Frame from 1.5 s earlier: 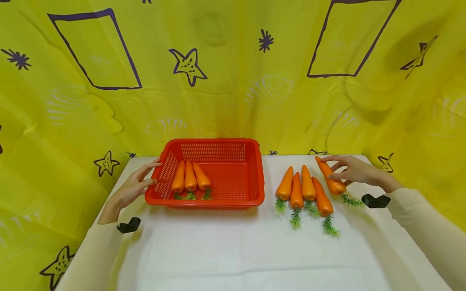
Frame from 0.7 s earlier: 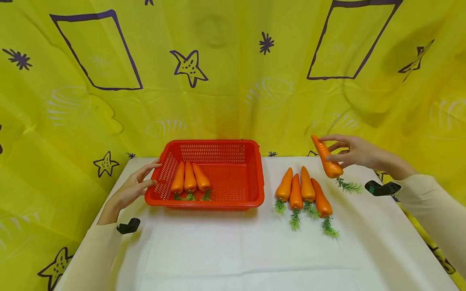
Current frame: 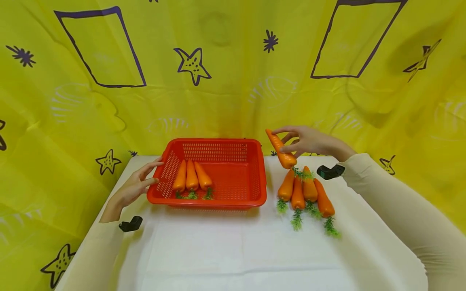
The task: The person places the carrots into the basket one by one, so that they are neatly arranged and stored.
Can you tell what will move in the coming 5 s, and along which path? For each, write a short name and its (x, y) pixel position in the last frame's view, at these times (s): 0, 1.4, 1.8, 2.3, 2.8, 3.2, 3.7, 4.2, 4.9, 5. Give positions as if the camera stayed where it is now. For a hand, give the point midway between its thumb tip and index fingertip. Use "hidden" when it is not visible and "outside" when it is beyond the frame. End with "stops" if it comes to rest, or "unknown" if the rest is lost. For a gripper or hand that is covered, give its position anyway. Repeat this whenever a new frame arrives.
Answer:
orange carrot with green leaves: (282, 151) (217, 164) (214, 170) (213, 174) stops
right hand: (280, 142) (214, 157) (210, 164) (210, 168) (209, 169) (210, 169) (215, 167) (233, 150) (292, 159) (300, 160)

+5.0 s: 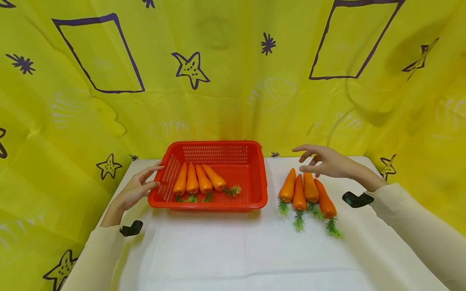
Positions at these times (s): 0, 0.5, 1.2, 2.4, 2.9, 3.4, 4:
orange carrot with green leaves: (325, 200) (325, 200) (325, 200) (325, 201) (326, 201) (330, 197) (336, 174)
right hand: (301, 162) (319, 173) (322, 185) (323, 192) (323, 193) (327, 187) (336, 167)

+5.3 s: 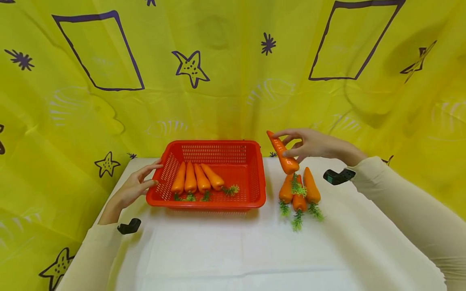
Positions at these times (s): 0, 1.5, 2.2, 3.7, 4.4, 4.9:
orange carrot with green leaves: (284, 154) (227, 170) (226, 175) stops
right hand: (281, 147) (222, 163) (220, 169) (223, 163) (256, 155) (288, 156)

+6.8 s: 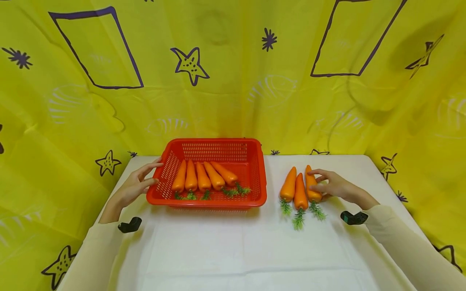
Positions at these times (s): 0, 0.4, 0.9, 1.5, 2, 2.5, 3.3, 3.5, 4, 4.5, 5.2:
orange carrot with green leaves: (312, 185) (313, 185) (313, 185) (313, 187) (318, 180) (322, 171) (276, 156) (259, 154) (219, 155) (195, 161) (185, 170)
right hand: (312, 182) (312, 181) (312, 181) (312, 182) (317, 177) (321, 167) (275, 152) (257, 150) (217, 152) (194, 158) (183, 166)

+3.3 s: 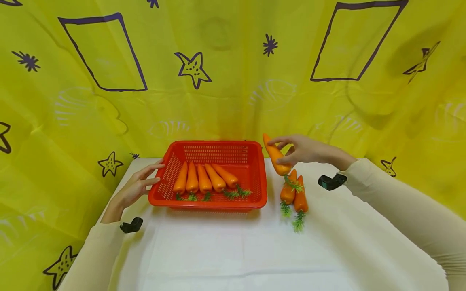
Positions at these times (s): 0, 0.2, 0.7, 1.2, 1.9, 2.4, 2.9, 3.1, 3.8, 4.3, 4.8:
orange carrot with green leaves: (277, 157) (260, 155) (221, 156) (197, 162) (187, 171) stops
right hand: (276, 154) (257, 152) (218, 154) (196, 160) (185, 168) (183, 169) (184, 168) (186, 168) (212, 163) (252, 161) (296, 170)

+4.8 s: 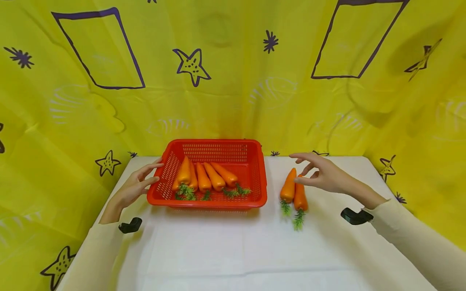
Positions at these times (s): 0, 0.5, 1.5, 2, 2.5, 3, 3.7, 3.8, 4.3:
orange carrot with green leaves: (300, 196) (300, 196) (300, 196) (301, 193) (301, 193) (304, 196) (322, 189) (326, 186) (330, 174)
right hand: (296, 169) (305, 174) (300, 187) (299, 189) (298, 189) (299, 188) (309, 176) (311, 174) (309, 161)

